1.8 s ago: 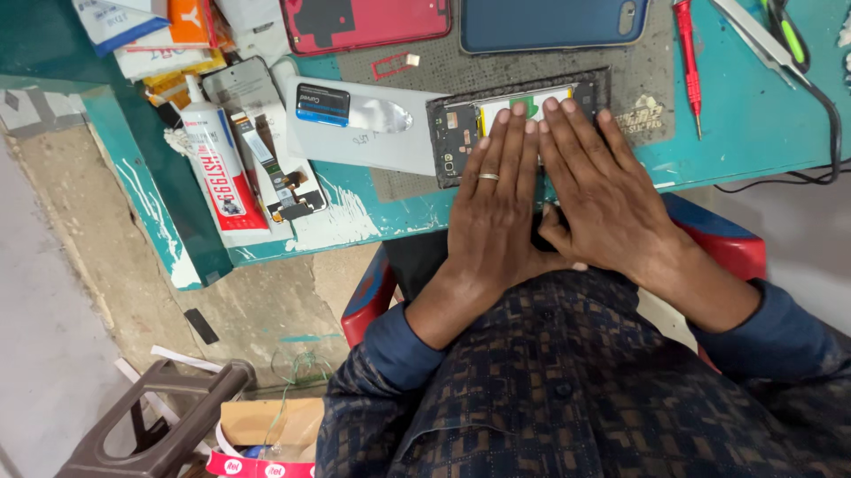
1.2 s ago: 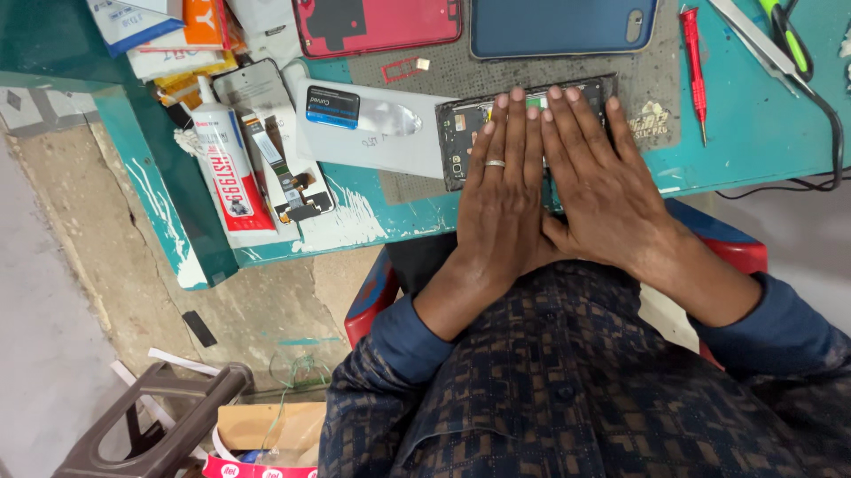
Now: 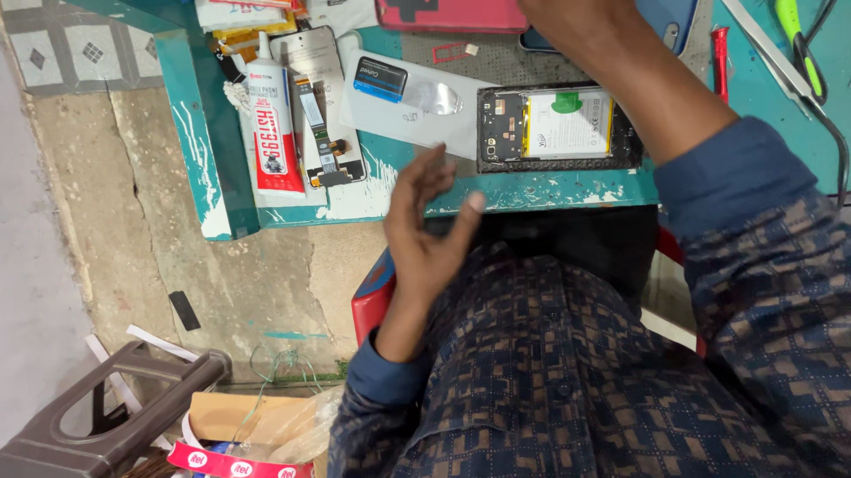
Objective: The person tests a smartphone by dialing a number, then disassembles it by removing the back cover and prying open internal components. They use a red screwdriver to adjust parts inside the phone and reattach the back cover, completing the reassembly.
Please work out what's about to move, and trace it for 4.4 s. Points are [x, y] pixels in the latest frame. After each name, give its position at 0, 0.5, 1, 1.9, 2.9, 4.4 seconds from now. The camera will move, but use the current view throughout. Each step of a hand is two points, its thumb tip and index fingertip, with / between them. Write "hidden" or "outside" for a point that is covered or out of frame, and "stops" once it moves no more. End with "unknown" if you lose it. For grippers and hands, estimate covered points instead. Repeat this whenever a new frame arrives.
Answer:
smartphone body with black screen: [556, 125] [556, 125] [556, 125] hidden [562, 123] [579, 87]
red phone back cover: hidden [501, 38] [506, 47] [514, 88] [427, 120] [521, 135]
left hand: [479, 195]/[434, 144] [460, 62]/[438, 25] [467, 59]/[457, 37] [529, 105]/[504, 70] [434, 135]/[399, 93] [526, 159]/[480, 98]

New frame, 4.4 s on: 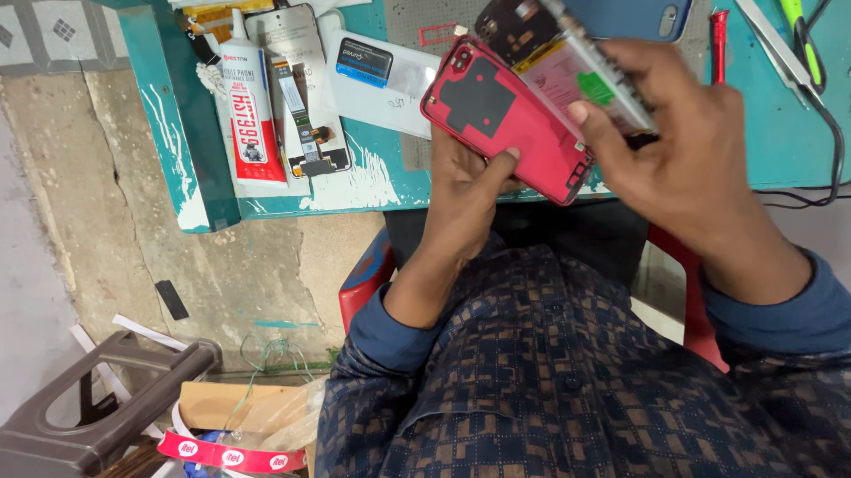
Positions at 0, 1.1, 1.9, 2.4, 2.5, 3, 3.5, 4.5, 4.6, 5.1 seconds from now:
smartphone body with black screen: [569, 72] [509, 100] [508, 103] [519, 112] [523, 107] [532, 93] [528, 97] [533, 127] [533, 121] [545, 95]
red phone back cover: [511, 122] [488, 133] [496, 143] [500, 150] [501, 150] [566, 89] [554, 99] [562, 139] [564, 126] [539, 93]
left hand: [515, 148]/[468, 83] [517, 147]/[475, 76] [461, 112]/[485, 82] [470, 105]/[484, 75] [470, 100]/[492, 82] [483, 106]/[508, 103] [477, 106]/[503, 97] [486, 127]/[495, 109] [488, 122]/[495, 100] [510, 120]/[506, 89]
right hand: [577, 105]/[605, 54] [533, 169]/[517, 103] [524, 173]/[509, 108] [551, 98]/[543, 78] [556, 94]/[545, 89] [549, 115]/[554, 109] [539, 136]/[552, 122] [593, 54]/[578, 53] [594, 57]/[577, 46] [556, 106]/[554, 69]

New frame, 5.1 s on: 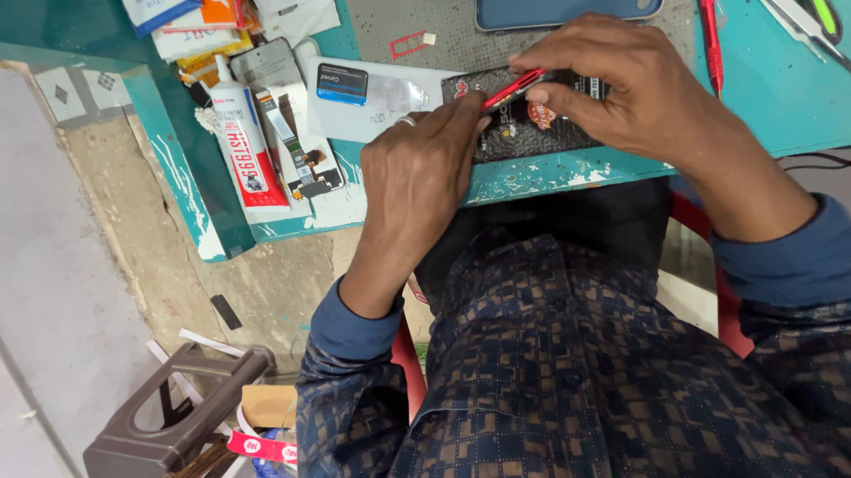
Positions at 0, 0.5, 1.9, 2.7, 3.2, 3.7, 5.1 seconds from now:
smartphone body with black screen: [508, 97] [510, 99] [397, 24] [399, 64] [415, 66] [404, 74] [347, 35]
red phone back cover: [511, 90] [510, 93] [462, 33] [430, 72] [446, 71] [440, 78] [388, 56]
left hand: [483, 122]/[475, 92] [485, 119]/[482, 89] [397, 16]/outside [436, 95]/outside [453, 89]/outside [443, 95]/[360, 4] [346, 107]/outside

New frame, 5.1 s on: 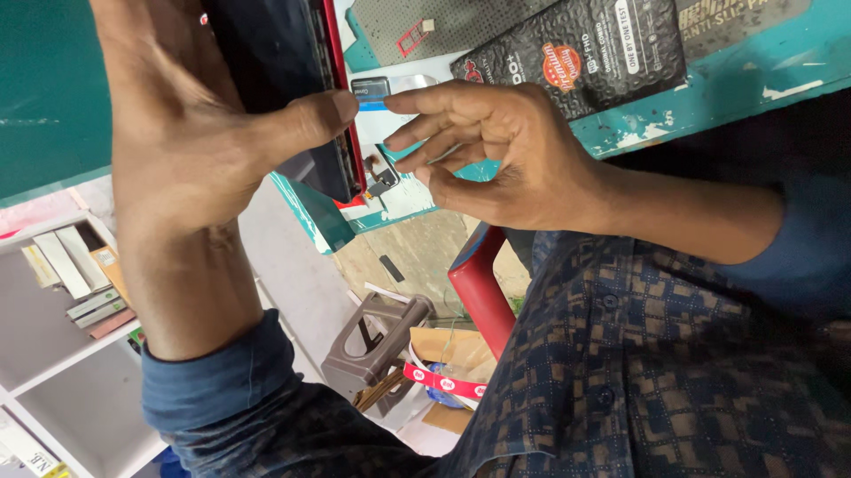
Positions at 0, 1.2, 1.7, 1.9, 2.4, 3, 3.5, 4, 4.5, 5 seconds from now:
smartphone body with black screen: [286, 60] [300, 50] [318, 51] [325, 58] [328, 64] [344, 64] [345, 67] [357, 74] [345, 76] [312, 64]
red phone back cover: [338, 60] [362, 47] [368, 43] [371, 49] [360, 55] [388, 54] [400, 58] [410, 72] [398, 74] [369, 52]
left hand: [327, 121]/[219, 9] [351, 115]/outside [361, 107]/[184, 2] [363, 104]/[193, 8] [377, 94]/outside [389, 101]/[218, 20] [388, 121]/[257, 23] [395, 128]/[238, 28] [384, 133]/[220, 23] [345, 121]/outside
right hand: [429, 183]/[388, 107] [374, 150]/[366, 111] [384, 124]/[381, 105] [385, 127]/[385, 116] [382, 147]/[383, 125] [403, 141]/[389, 105] [388, 151]/[364, 88] [382, 144]/[364, 96] [400, 115]/[377, 82] [374, 136]/[393, 86]

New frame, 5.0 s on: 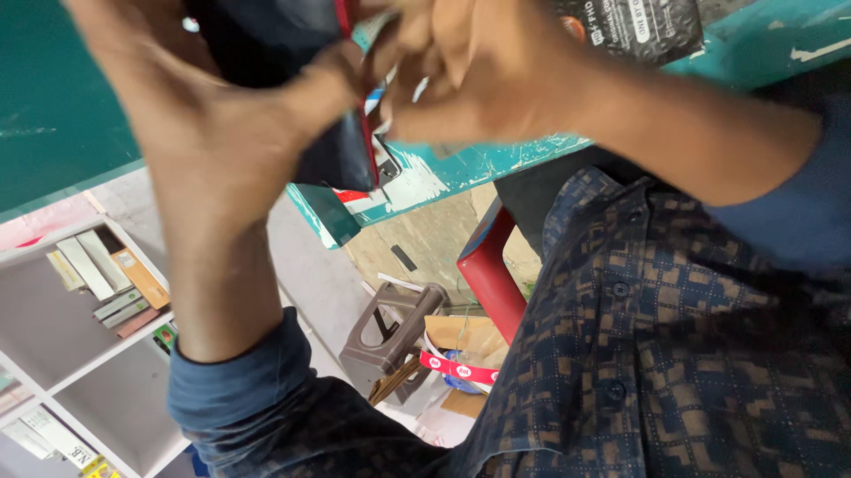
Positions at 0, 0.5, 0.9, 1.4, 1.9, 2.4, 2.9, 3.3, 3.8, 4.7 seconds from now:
smartphone body with black screen: [286, 46] [278, 32] [267, 27] [271, 37] [300, 46] [291, 29] [292, 30] [295, 34] [300, 47] [309, 47]
red phone back cover: [347, 29] [329, 19] [328, 30] [322, 44] [341, 38] [345, 39] [347, 30] [347, 27] [355, 33] [369, 39]
left hand: [331, 107]/outside [306, 93]/outside [298, 70]/outside [295, 59]/outside [300, 46]/outside [312, 63]/outside [316, 70]/outside [328, 77]/outside [343, 79]/outside [363, 85]/outside
right hand: [358, 122]/[376, 66] [355, 150]/[314, 91] [349, 181]/[342, 116] [351, 175]/[301, 86] [352, 155]/[315, 59] [353, 170]/[324, 88] [345, 162]/[303, 72] [355, 94]/outside [362, 112]/[337, 71] [381, 148]/[360, 125]

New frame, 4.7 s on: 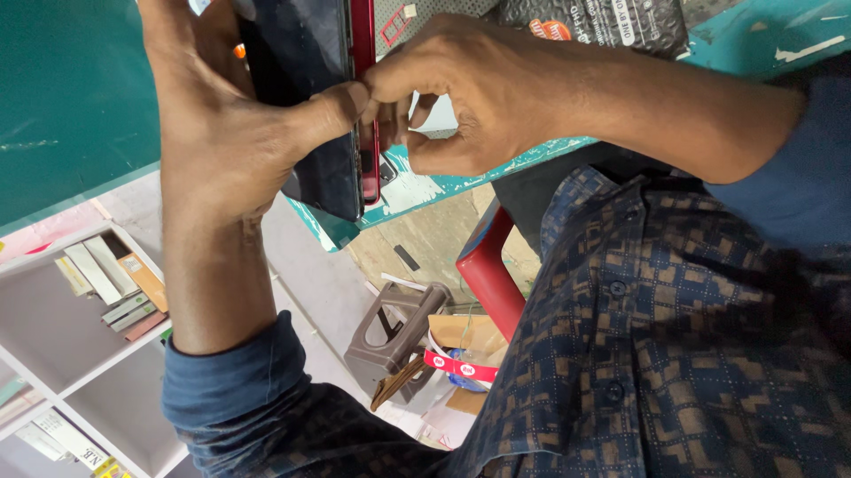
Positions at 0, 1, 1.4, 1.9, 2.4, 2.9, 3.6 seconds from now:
smartphone body with black screen: [306, 64] [300, 61] [313, 59] [342, 56] outside [445, 26] [454, 56]
red phone back cover: [364, 53] [353, 51] [369, 45] [394, 42] outside [435, 29] [445, 48]
left hand: [360, 98]/outside [334, 100]/outside [351, 97]/outside [382, 75]/outside [454, 91]/[415, 44] [444, 94]/[426, 76] [405, 144]/[392, 100]
right hand: [379, 159]/[358, 137] [361, 169]/[344, 144] [377, 147]/[373, 146] [383, 108]/[361, 100] [434, 57]/[413, 21] [437, 66]/[434, 58] [454, 139]/[426, 92]

